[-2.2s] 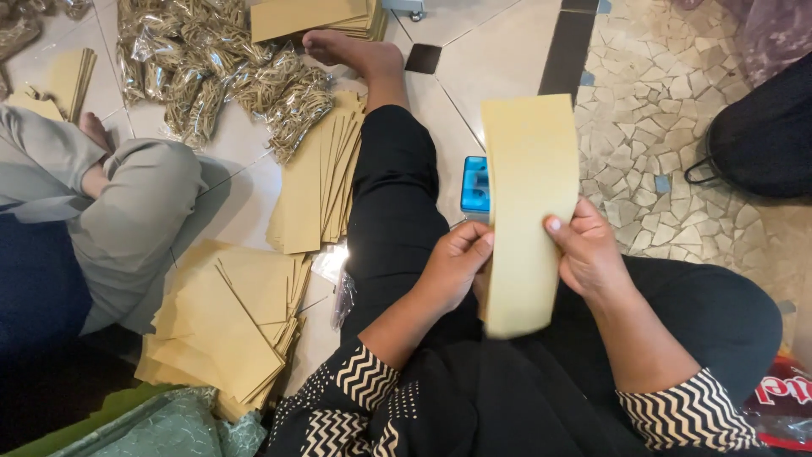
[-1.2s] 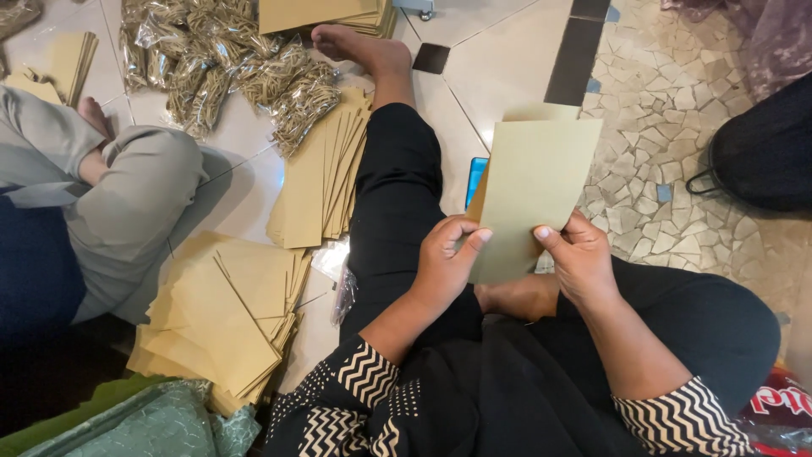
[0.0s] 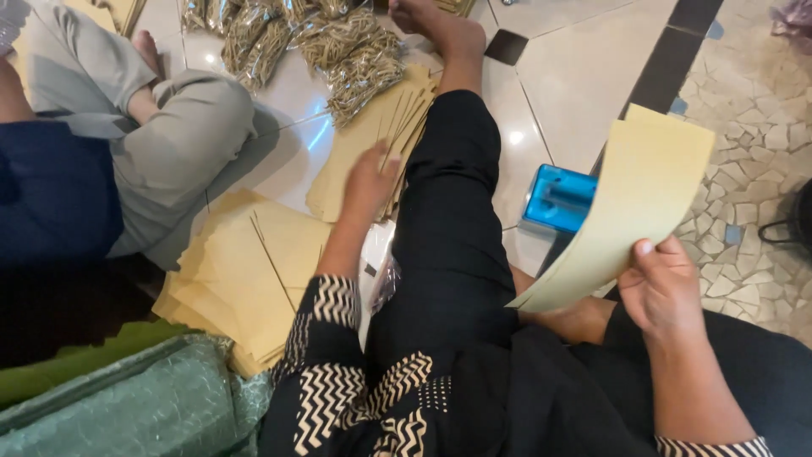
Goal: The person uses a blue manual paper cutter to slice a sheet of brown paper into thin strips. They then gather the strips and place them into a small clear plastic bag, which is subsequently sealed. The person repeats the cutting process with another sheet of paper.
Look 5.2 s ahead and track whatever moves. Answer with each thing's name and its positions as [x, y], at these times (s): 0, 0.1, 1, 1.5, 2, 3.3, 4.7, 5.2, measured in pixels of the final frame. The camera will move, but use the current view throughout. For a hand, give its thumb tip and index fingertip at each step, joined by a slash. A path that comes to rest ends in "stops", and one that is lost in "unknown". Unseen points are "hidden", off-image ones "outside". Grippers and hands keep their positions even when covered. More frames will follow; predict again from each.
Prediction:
small stack of brown paper sheets: [631, 207] [640, 201] [631, 206] [636, 211] [656, 216] [610, 218] [675, 216] [707, 193]
brown paper sheet: [351, 150] [351, 150] [360, 144] [353, 142] [389, 121] [598, 221] [494, 175] [603, 134]
left hand: [395, 157]/[386, 140] [369, 158]/[353, 145] [378, 167]/[355, 163] [374, 163]/[351, 159] [383, 148]/[379, 158] [561, 234]/[555, 229] [466, 181]/[464, 175] [556, 147]/[556, 132]
right hand: [637, 244]/[638, 220] [644, 239]/[644, 220] [641, 235]/[644, 213] [648, 238]/[651, 219] [668, 244]/[672, 218] [622, 236]/[635, 231] [685, 207]/[722, 195] [609, 219]/[608, 208]

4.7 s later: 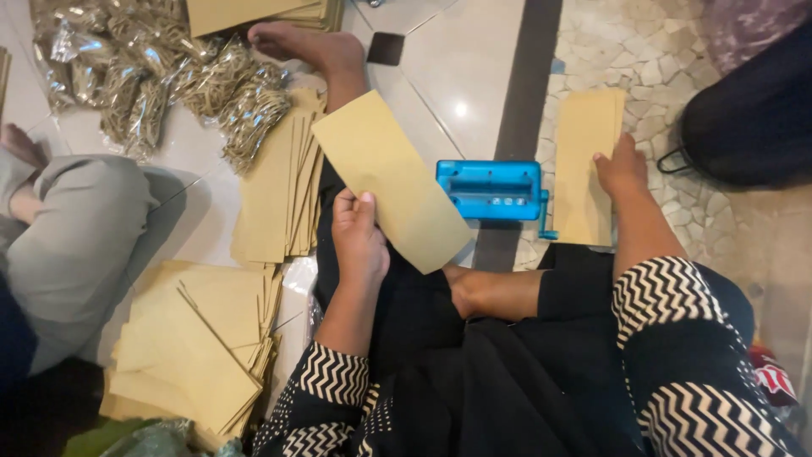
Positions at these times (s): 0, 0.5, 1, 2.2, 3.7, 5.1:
small stack of brown paper sheets: [589, 165] [588, 145] stops
brown paper sheet: [391, 180] [475, 115] [521, 116] [506, 136] [500, 146] [501, 141]
blue hand-crank paper cutter: [488, 190] [488, 190] [488, 190] [488, 190] [488, 190] [498, 175]
left hand: [365, 194]/[362, 188] [436, 139]/[434, 123] [480, 181]/[476, 177] [474, 170]/[467, 169] [476, 168]/[473, 167] [507, 228]/[535, 203]
right hand: [594, 155]/[623, 134] [508, 195]/[506, 183] [531, 152]/[530, 147] [526, 165]/[536, 161] [532, 205]/[557, 162] [570, 168]/[576, 154]

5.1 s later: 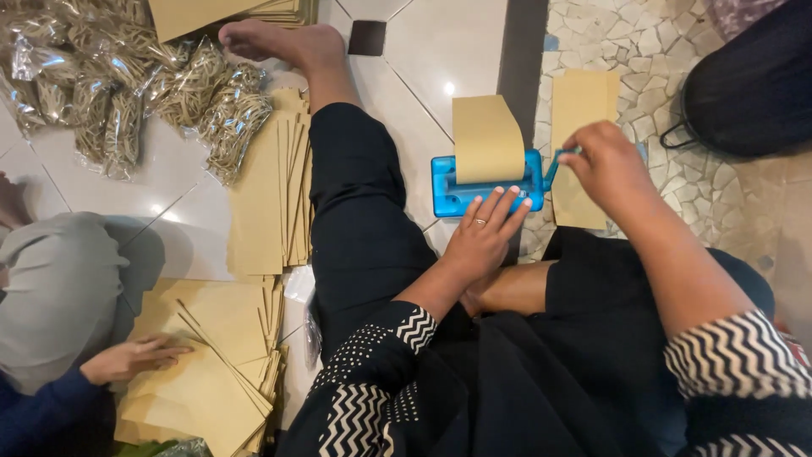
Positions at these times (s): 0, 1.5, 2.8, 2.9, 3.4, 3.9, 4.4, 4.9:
brown paper sheet: [488, 137] [489, 148] [488, 127] [487, 129] [484, 128] [482, 133] [490, 155] [486, 161]
right hand: [562, 160]/[568, 145] [547, 192]/[549, 191] [565, 224]/[559, 213] [570, 209]/[565, 203] [559, 211]/[556, 204] [557, 155]/[561, 154] [541, 225]/[542, 217] [562, 163]/[563, 159]

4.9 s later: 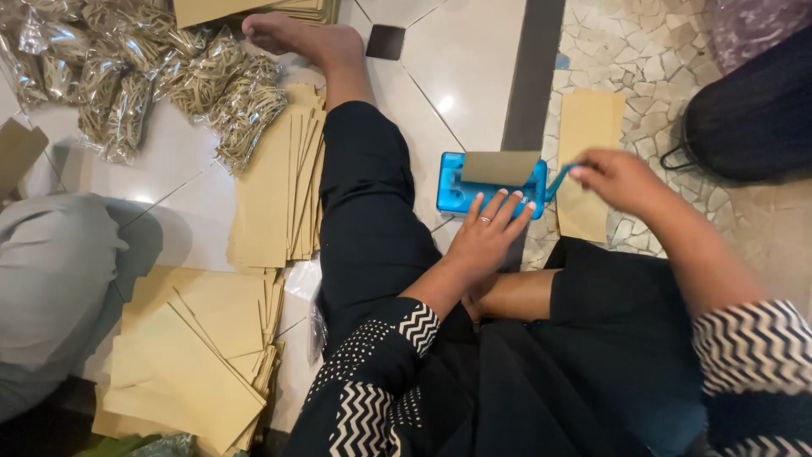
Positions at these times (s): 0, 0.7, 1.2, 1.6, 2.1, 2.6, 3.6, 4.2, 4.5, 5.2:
brown paper sheet: hidden hidden hidden hidden hidden hidden [611, 152] [604, 151] [605, 150] [578, 174]
left hand: [509, 223]/[532, 207] [510, 225]/[535, 206] [509, 222]/[533, 203] [513, 223]/[535, 204] [511, 221]/[535, 201] [509, 223]/[536, 202] [507, 228]/[534, 203] [508, 238]/[534, 207] [514, 243]/[540, 216] [558, 190]/[557, 178]
right hand: [573, 174]/[573, 171] [561, 237]/[561, 232] [550, 162]/[554, 159] [556, 245]/[557, 236] [558, 146]/[556, 162] [572, 159]/[597, 170] [563, 208]/[590, 170] [575, 201]/[573, 172] [577, 191]/[578, 185] [632, 154]/[652, 117]

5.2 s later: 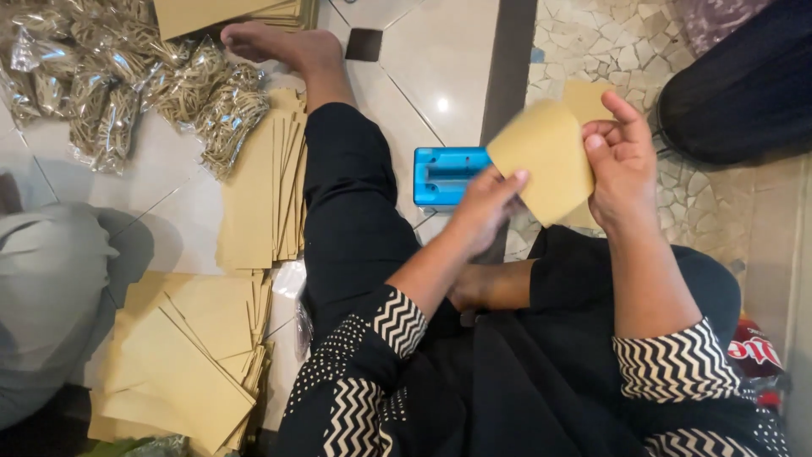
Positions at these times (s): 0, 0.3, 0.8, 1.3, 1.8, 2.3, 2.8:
brown paper sheet: [543, 159] [496, 119] [466, 125] [463, 130] [464, 135] stops
left hand: [523, 175]/[525, 164] [494, 138]/[487, 138] [442, 155]/[445, 145] [439, 157]/[442, 151] [441, 159]/[443, 152] [439, 161]/[442, 151] [493, 220]/[505, 190]
right hand: [591, 136]/[608, 98] [536, 151]/[546, 108] [495, 156]/[489, 129] [491, 165]/[491, 122] [504, 203]/[519, 158] [493, 209]/[519, 155] [498, 222]/[527, 174]

